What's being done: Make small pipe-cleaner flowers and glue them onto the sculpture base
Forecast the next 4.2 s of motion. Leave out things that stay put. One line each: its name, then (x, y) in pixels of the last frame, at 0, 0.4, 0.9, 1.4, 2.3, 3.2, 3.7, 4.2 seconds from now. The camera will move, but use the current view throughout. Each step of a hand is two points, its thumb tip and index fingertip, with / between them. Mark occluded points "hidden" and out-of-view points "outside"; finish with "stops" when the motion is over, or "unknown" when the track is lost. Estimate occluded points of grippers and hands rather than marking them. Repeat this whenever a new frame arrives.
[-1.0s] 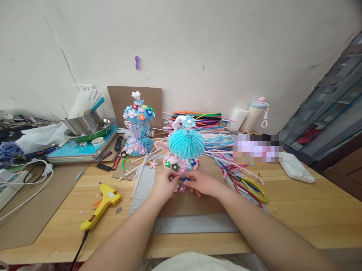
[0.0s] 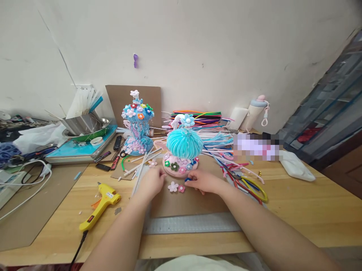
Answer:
dark blue pipe-cleaner flower: (188, 180) (190, 189) stops
peach-pink pipe-cleaner flower: (153, 163) (153, 163) (168, 172) (168, 172) (168, 171) (186, 174) (195, 168) (195, 169)
left hand: (166, 175)/(164, 177) (154, 162)/(153, 160) (167, 170)/(165, 169) (169, 171)/(165, 169) (170, 169)/(165, 171) (181, 174)/(177, 177) (169, 171)/(170, 162) (170, 173)/(170, 161)
right hand: (186, 183)/(189, 184) (190, 193)/(194, 189) (196, 165)/(197, 168) (195, 166)/(196, 170) (194, 166)/(196, 171) (189, 174)/(191, 177) (195, 166)/(197, 171) (195, 167)/(197, 171)

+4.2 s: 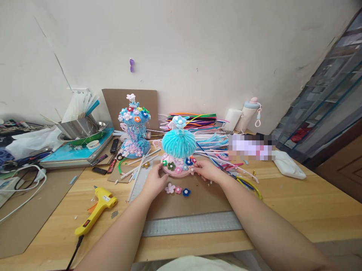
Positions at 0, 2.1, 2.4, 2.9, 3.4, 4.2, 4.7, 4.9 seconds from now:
dark blue pipe-cleaner flower: (186, 192) (186, 192) (186, 193) (179, 179) (177, 176) stops
left hand: (167, 175)/(167, 164) (171, 186)/(169, 186) (170, 186)/(168, 186) (178, 178)/(176, 180) stops

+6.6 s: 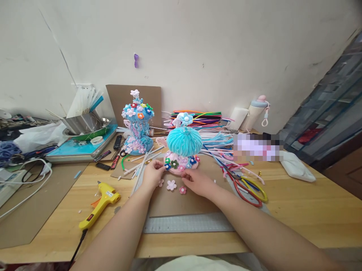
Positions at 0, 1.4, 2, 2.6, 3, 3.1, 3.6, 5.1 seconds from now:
dark blue pipe-cleaner flower: (167, 166) (182, 173) (181, 175) (181, 175) (181, 175) (181, 176) (181, 175) (165, 175)
left hand: (168, 167)/(164, 167) (181, 173)/(178, 175) (179, 177)/(180, 177) (179, 179)/(180, 178) (178, 178)/(179, 177) (180, 179)/(179, 178) (180, 178)/(180, 178) (143, 169)/(140, 171)
right hand: (185, 179)/(184, 180) (178, 175)/(179, 175) (180, 177)/(181, 178) (182, 178)/(180, 180) (180, 177)/(179, 179) (178, 177)/(180, 180) (179, 175)/(180, 179) (204, 108)/(202, 108)

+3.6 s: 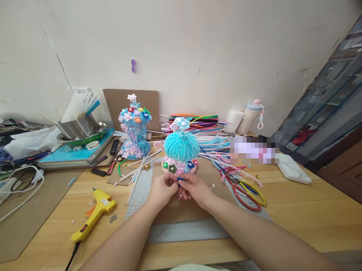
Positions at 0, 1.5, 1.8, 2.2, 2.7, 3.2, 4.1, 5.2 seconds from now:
dark blue pipe-cleaner flower: (179, 180) (163, 180) stops
translucent glue stick: hidden (141, 165) (117, 148) (190, 189) (190, 201) (187, 207) (185, 209) (181, 204)
teal pipe cleaner: hidden (219, 115) (244, 105) (197, 197) (193, 207) (185, 211) (182, 209) (183, 206)
left hand: (179, 183)/(178, 183) (141, 174)/(137, 177) (125, 160)/(127, 159) (192, 198)/(189, 195) (191, 207)/(191, 209) (186, 211)/(186, 212) (183, 206)/(186, 216) (183, 205)/(177, 214)
right hand: (177, 180)/(179, 184) (201, 112)/(199, 112) (243, 107)/(240, 105) (197, 201)/(190, 197) (195, 212)/(191, 214) (191, 214)/(190, 226) (189, 216)/(186, 231) (198, 218)/(190, 222)

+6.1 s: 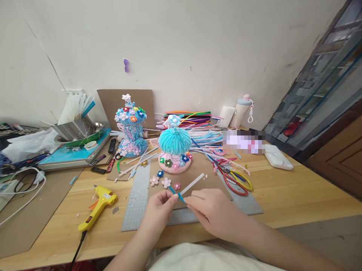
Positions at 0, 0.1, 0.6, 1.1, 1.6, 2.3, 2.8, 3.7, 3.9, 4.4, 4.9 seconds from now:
translucent glue stick: (178, 196) (178, 196) (183, 209) (190, 223) (176, 195) (180, 197) (178, 198) (176, 207) stops
teal pipe cleaner: (179, 196) (179, 197) (180, 205) (186, 222) (178, 196) (180, 197) (179, 192) (182, 195) stops
left hand: (179, 193)/(173, 203) (178, 194)/(173, 205) (181, 205)/(176, 215) (185, 222)/(177, 226) (175, 195)/(170, 203) (177, 199)/(179, 210) (179, 193)/(181, 206) (178, 187)/(179, 189) (180, 188)/(181, 191) stops
right hand: (193, 205)/(188, 208) (193, 204)/(186, 208) (190, 205)/(190, 210) (187, 214)/(188, 218) (191, 204)/(194, 210) (186, 194)/(181, 199) (184, 194)/(183, 204) (185, 200)/(176, 189) (183, 201)/(177, 195) (184, 199)/(185, 204) (182, 199)/(184, 206)

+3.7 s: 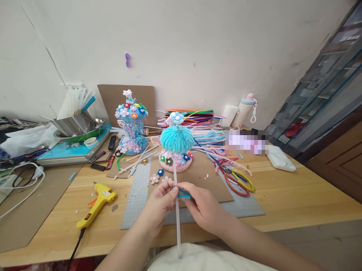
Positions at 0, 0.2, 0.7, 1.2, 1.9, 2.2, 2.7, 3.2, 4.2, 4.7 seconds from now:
translucent glue stick: (177, 207) (178, 207) (179, 208) (179, 207) (177, 212) (158, 190) (168, 199) (173, 193) (192, 208) (158, 215)
teal pipe cleaner: (183, 195) (184, 196) (184, 194) (185, 196) (175, 199) (163, 194) (167, 182) (174, 196) (191, 210) (187, 197)
left hand: (180, 186)/(180, 188) (181, 188)/(182, 190) (183, 189)/(183, 191) (184, 190)/(181, 191) (165, 198)/(166, 193) (166, 197)/(164, 193) (162, 195)/(165, 195) (170, 207)/(175, 212) (186, 214)/(189, 226) (157, 216)/(155, 227)
right hand: (186, 200)/(177, 188) (184, 201)/(178, 194) (185, 199)/(186, 204) (183, 199)/(185, 206) (176, 197)/(181, 206) (165, 194)/(170, 205) (167, 183)/(172, 193) (176, 207)/(174, 201) (185, 216)/(186, 211) unknown

